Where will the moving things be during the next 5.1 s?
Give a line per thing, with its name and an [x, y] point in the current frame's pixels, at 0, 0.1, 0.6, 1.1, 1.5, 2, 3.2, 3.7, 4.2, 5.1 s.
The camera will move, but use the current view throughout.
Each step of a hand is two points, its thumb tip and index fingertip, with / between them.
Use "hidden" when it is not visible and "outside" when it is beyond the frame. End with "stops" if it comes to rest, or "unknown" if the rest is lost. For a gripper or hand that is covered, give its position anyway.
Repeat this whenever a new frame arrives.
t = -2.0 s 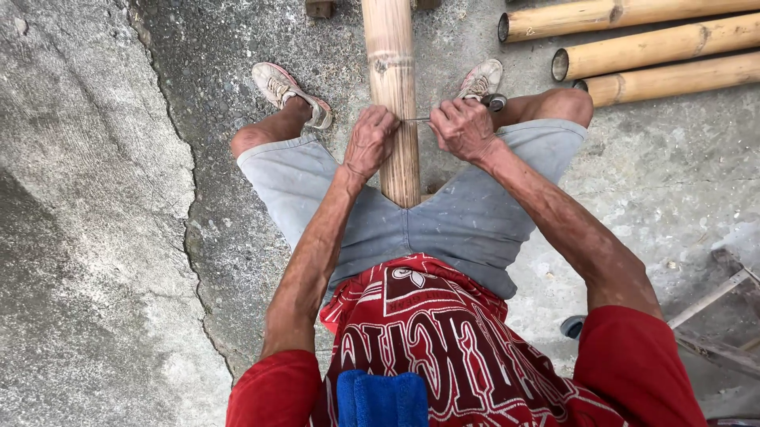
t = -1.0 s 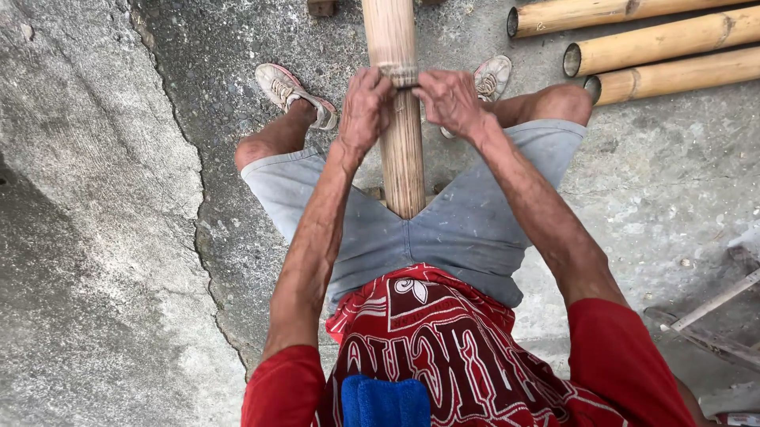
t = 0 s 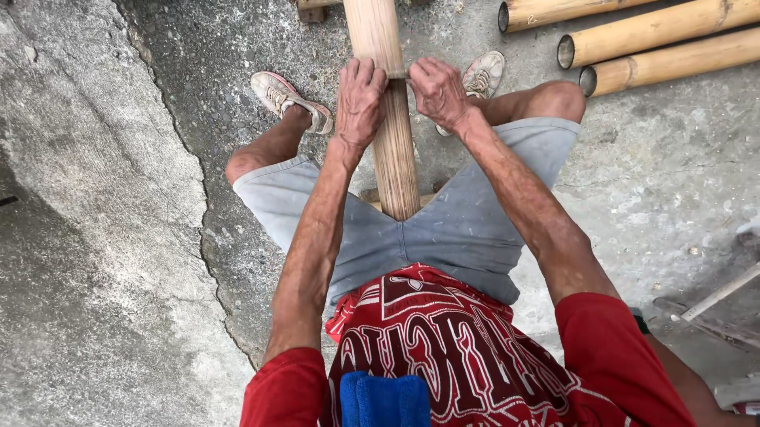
dark-bladed knife: [403, 76] [404, 99] [412, 175] [407, 127] [407, 29] [398, 59] [400, 25] [402, 80] [412, 155] [404, 92]
left hand: [378, 89]/[380, 78] [380, 109]/[383, 98] [395, 183]/[391, 181] [382, 140]/[386, 136] [376, 30]/[377, 24] [366, 71]/[372, 64] [380, 32]/[376, 28] [380, 88]/[391, 59] [396, 168]/[398, 157] [386, 97]/[384, 90]
right hand: [411, 78]/[417, 78] [411, 100]/[417, 97] [422, 174]/[425, 169] [416, 126]/[425, 128] [414, 33]/[422, 32] [419, 57]/[411, 56] [408, 30]/[412, 29] [424, 84]/[416, 80] [421, 154]/[427, 149] [414, 84]/[419, 86]

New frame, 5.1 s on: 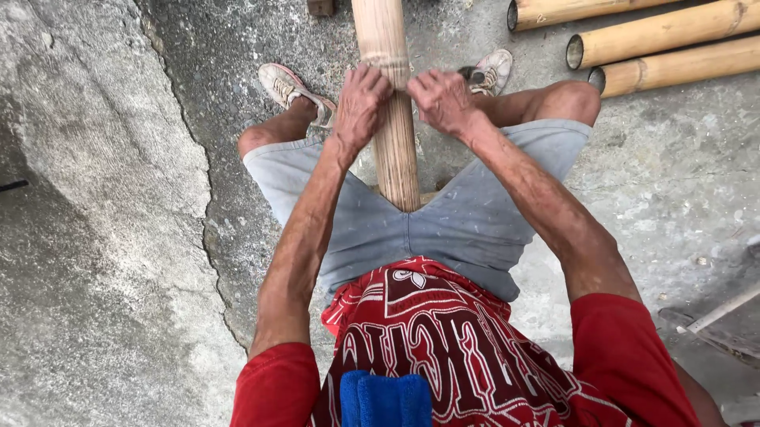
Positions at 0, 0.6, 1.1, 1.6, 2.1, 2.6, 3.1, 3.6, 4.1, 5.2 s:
dark-bladed knife: [405, 91] [416, 150] [408, 35] [410, 108] [421, 163] [424, 154] [422, 78] [418, 94] [418, 145] [413, 58]
left hand: [387, 96]/[385, 89] [403, 157]/[397, 156] [391, 38]/[380, 31] [387, 116]/[385, 110] [394, 174]/[395, 165] [390, 173]/[391, 163] [380, 88]/[382, 80] [378, 112]/[383, 97] [381, 168]/[386, 151] [374, 69]/[376, 58]
right hand: [416, 84]/[420, 86] [424, 151]/[429, 146] [413, 38]/[424, 45] [432, 106]/[421, 99] [435, 164]/[443, 167] [434, 157]/[442, 155] [430, 81]/[439, 87] [440, 93]/[437, 96] [441, 145]/[435, 143] [439, 60]/[429, 56]

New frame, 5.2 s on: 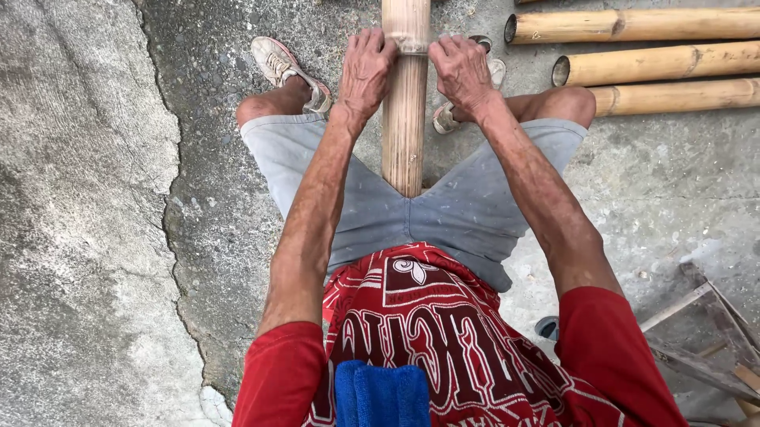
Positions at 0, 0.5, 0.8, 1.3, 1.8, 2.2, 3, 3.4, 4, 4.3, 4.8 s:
dark-bladed knife: [423, 55] [420, 166] [419, 163] [437, 70] [430, 166] [421, 180] [436, 131] [420, 198] [445, 79] [443, 53] [422, 186]
left hand: [383, 58]/[388, 48] [386, 180]/[391, 167] [381, 176]/[390, 166] [399, 75]/[402, 67] [395, 178]/[401, 169] [387, 189]/[393, 182] [398, 144]/[403, 132] [385, 208]/[393, 199] [404, 79]/[410, 75] [405, 58]/[409, 48] [388, 200]/[394, 187]
right hand: [446, 61]/[439, 55] [439, 171]/[435, 165] [427, 166]/[434, 166] [445, 76]/[450, 73] [444, 165]/[446, 166] [429, 185]/[436, 180] [453, 128]/[456, 132] [432, 198]/[436, 195] [455, 84]/[463, 91] [450, 54]/[459, 55] [443, 190]/[438, 182]

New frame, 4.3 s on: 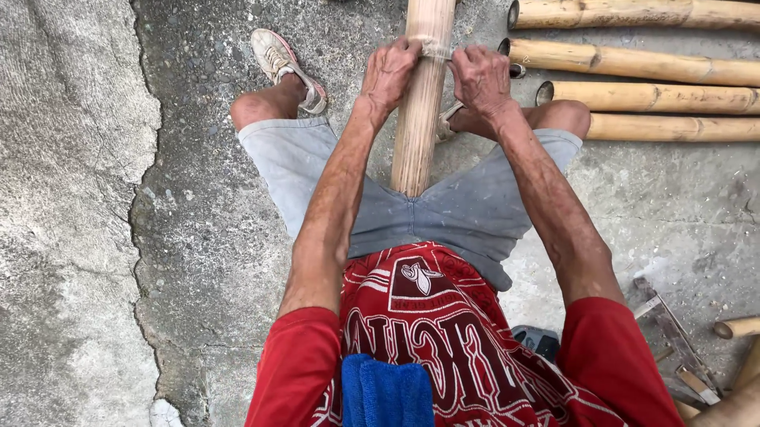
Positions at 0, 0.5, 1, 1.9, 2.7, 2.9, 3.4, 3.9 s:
dark-bladed knife: [445, 59] [417, 184] [420, 160] [464, 11] [481, 25] [496, 22] [481, 32] [417, 134]
pale scraped bamboo pole: [431, 49] [431, 49] [431, 49] [428, 42] [425, 36] [430, 33] [419, 34] [419, 34]
left hand: [408, 61]/[413, 52] [383, 197]/[390, 184] [386, 169]/[395, 160] [432, 148]/[395, 116] [435, 82]/[413, 64] [454, 43]/[408, 3] [441, 172]/[451, 155] [389, 141]/[392, 129]
right hand: [451, 61]/[460, 63] [437, 189]/[432, 181] [433, 166]/[435, 160] [465, 16]/[472, 20] [479, 30]/[485, 29] [494, 26]/[499, 26] [480, 36]/[486, 38] [423, 141]/[430, 134]

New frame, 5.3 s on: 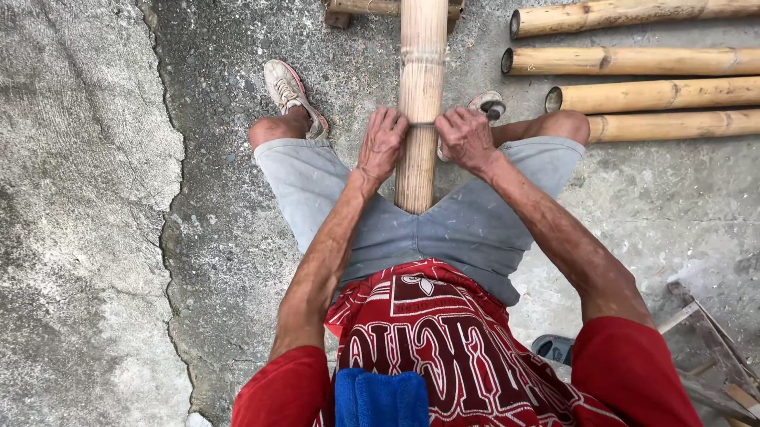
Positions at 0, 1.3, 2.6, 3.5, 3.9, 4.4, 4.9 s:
dark-bladed knife: [430, 123] [436, 98] [441, 35] [430, 139] [440, 37] [428, 95] [428, 140]
left hand: [401, 135]/[405, 124] [408, 101]/[409, 94] [413, 36]/[410, 32] [408, 143]/[402, 146] [414, 34]/[410, 28] [402, 96]/[402, 91] [406, 148]/[403, 144]
right hand: [443, 130]/[447, 128] [449, 97]/[451, 100] [447, 36]/[454, 34] [437, 139]/[444, 142] [445, 40]/[451, 46] [438, 94]/[435, 94] [432, 145]/[441, 143]

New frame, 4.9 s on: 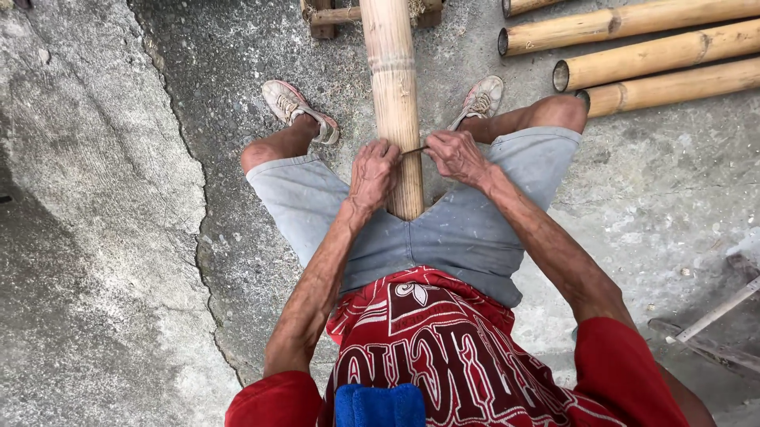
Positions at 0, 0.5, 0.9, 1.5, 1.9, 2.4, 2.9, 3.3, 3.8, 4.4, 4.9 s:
dark-bladed knife: [422, 148] [415, 16] [411, 70] [416, 167] [412, 76] [412, 44] [421, 163] [417, 79] [413, 37] [418, 163] [410, 27]
left hand: [398, 161]/[394, 157] [377, 22]/[381, 10] [375, 80]/[380, 70] [392, 181]/[391, 176] [381, 74]/[377, 78] [376, 49]/[378, 43] [391, 188]/[393, 176] [384, 91]/[386, 83] [372, 43]/[380, 34] [386, 188]/[392, 171] [371, 31]/[378, 22]
right hand: [427, 151]/[436, 149] [422, 22]/[428, 22] [425, 65]/[422, 68] [431, 169]/[432, 165] [421, 76]/[428, 85] [420, 43]/[420, 45] [430, 166]/[436, 162] [422, 79]/[430, 87] [428, 35]/[423, 32] [430, 163]/[436, 161] [423, 30]/[423, 23]

